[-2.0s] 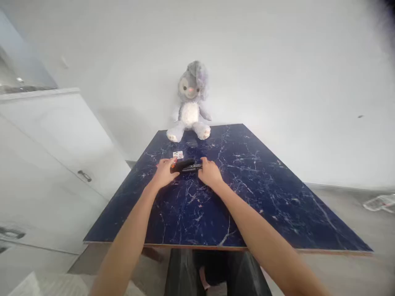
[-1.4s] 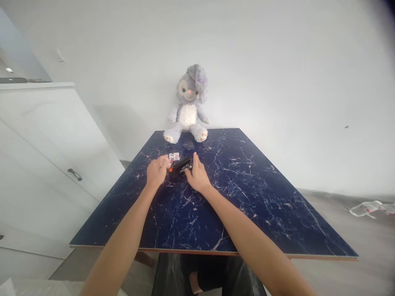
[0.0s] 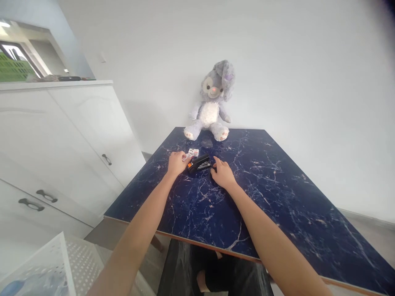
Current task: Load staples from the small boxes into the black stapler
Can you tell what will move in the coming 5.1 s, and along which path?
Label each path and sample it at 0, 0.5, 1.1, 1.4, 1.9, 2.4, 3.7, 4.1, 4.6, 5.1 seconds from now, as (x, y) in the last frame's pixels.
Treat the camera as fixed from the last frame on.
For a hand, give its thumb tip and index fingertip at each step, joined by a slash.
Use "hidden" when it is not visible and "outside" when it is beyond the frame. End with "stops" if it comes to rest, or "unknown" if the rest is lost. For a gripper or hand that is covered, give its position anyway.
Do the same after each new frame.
black stapler: (199, 164) (199, 164) (199, 164) (199, 164) (200, 163) (216, 167) (217, 165) (218, 168) (218, 169) (218, 173)
red and white staple box: (186, 158) (187, 147) (190, 154) (181, 149) (187, 166) (213, 178) (220, 178) stops
red and white staple box: (188, 159) (188, 159) (188, 159) (188, 159) (188, 159) (188, 159) (187, 151) (219, 173) (219, 173) (214, 171)
left hand: (189, 158)/(186, 156) (189, 151)/(186, 143) (191, 160)/(191, 154) (183, 155)/(181, 144) (181, 175)/(185, 170) (214, 187)/(215, 178) (185, 157)/(186, 145) (213, 183)/(213, 177) (212, 181)/(210, 174) (211, 175)/(206, 170)
right hand: (213, 168)/(213, 157) (214, 168)/(213, 158) (213, 168)/(212, 157) (213, 168)/(211, 158) (212, 169)/(210, 160) (228, 162)/(224, 158) (217, 169)/(219, 161) (224, 161)/(223, 159) (222, 163)/(222, 159) (222, 165)/(220, 160)

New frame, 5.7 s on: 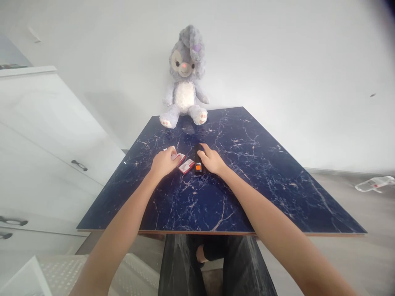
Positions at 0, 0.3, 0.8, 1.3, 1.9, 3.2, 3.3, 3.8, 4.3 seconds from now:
black stapler: (199, 160) (198, 159) (198, 161) (198, 160) (198, 158) (201, 158) (202, 159) (208, 165) (203, 161)
red and white staple box: (186, 165) (187, 166) (187, 185) (192, 191) stops
red and white staple box: hidden hidden (188, 164) (188, 164) (188, 164) (196, 176) (196, 176) (183, 157) (186, 155)
small white printed box: (169, 151) (169, 151) (169, 151) (169, 151) (177, 152) hidden hidden hidden hidden
left hand: (180, 157)/(176, 155) (189, 163)/(185, 160) (197, 187)/(188, 181) (186, 164)/(189, 163) (177, 158)/(180, 151) (201, 183)/(199, 171) (199, 183)/(196, 173) (188, 156)/(189, 152) (189, 153)/(183, 145)
right hand: (200, 151)/(199, 145) (200, 151)/(199, 145) (200, 151)/(199, 145) (200, 151)/(198, 145) (200, 151)/(199, 145) (200, 149)/(198, 142) (199, 151)/(197, 143) (207, 155)/(209, 148) (211, 144)/(212, 154)

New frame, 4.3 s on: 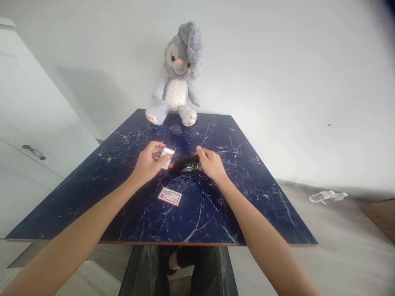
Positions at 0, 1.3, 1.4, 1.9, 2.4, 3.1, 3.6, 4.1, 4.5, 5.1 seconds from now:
black stapler: (185, 165) (185, 166) (186, 166) (177, 170) stops
red and white staple box: (167, 157) (165, 157) (164, 156) (175, 163) (170, 155) (167, 155) (168, 155) (169, 154) (173, 153) (175, 161)
left hand: (170, 156)/(166, 145) (173, 163)/(172, 159) (173, 164)/(172, 159) (177, 169)/(177, 156) (167, 152)/(163, 146) (163, 149)/(162, 147) (164, 150)/(163, 141) (163, 149)/(160, 148) (163, 154)/(159, 153) (171, 153)/(172, 156)
right hand: (196, 148)/(195, 159) (199, 171)/(199, 167) (204, 171)/(201, 165) (182, 167)/(179, 155) (181, 162)/(180, 161) (172, 170)/(175, 165) (174, 167)/(179, 163) (173, 170)/(177, 168) (179, 162)/(178, 159) (176, 169)/(176, 161)

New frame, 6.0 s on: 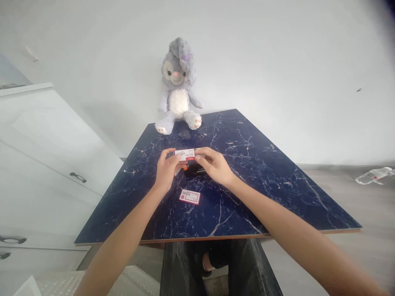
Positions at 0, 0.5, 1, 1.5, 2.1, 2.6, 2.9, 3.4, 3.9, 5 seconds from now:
left hand: (181, 155)/(177, 151) (187, 161)/(183, 156) (192, 164)/(186, 155) (185, 158)/(182, 156) (184, 158)/(181, 154) (183, 161)/(182, 154) (185, 161)/(183, 154) (183, 164)/(188, 156) (185, 164)/(187, 155) (184, 159)/(185, 154)
right hand: (197, 157)/(193, 153) (201, 150)/(199, 151) (190, 164)/(190, 153) (195, 157)/(194, 152) (193, 159)/(193, 153) (194, 158)/(192, 153) (194, 159)/(193, 153) (194, 158)/(191, 150) (192, 161)/(190, 150) (197, 156)/(195, 150)

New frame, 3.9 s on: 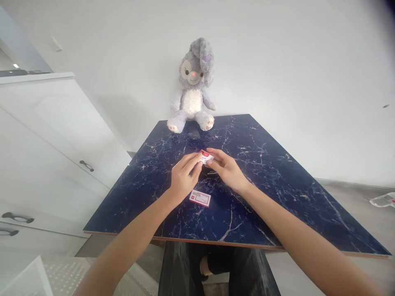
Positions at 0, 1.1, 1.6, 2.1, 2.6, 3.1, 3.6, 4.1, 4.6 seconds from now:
red and white staple box: (206, 157) (204, 158) (202, 159) (201, 158) (201, 156) (201, 158) (196, 157) (196, 159) (195, 161)
left hand: (201, 164)/(204, 155) (199, 159)/(199, 153) (197, 156)/(197, 153) (199, 157)/(197, 154) (197, 155)/(195, 152) (195, 155)/(196, 151) (191, 152)/(191, 150) stops
right hand: (208, 161)/(206, 150) (214, 158)/(212, 151) (213, 156)/(211, 155) (212, 159)/(209, 156) (214, 160)/(213, 160) (214, 159)/(210, 161) (213, 163)/(211, 163) (208, 166)/(207, 165) (207, 166)/(206, 164)

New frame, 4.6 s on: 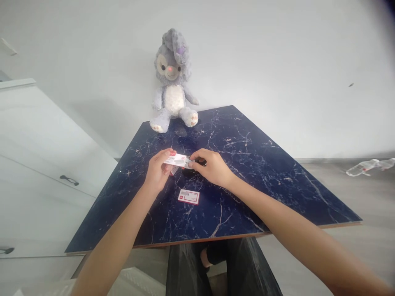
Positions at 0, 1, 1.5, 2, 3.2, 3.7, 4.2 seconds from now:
red and white staple box: (178, 160) (188, 157) (190, 165) (190, 165) (187, 165) (184, 170) (191, 180)
left hand: (170, 153)/(173, 152) (189, 165)/(186, 151) (194, 172)/(191, 152) (195, 173)/(186, 154) (192, 169)/(188, 154) (187, 165)/(187, 162) (195, 176)/(196, 178)
right hand: (191, 164)/(190, 162) (202, 145)/(206, 147) (199, 149)/(203, 152) (195, 154)/(200, 155) (193, 157)/(196, 158) (197, 153)/(200, 155) (216, 146)/(215, 140)

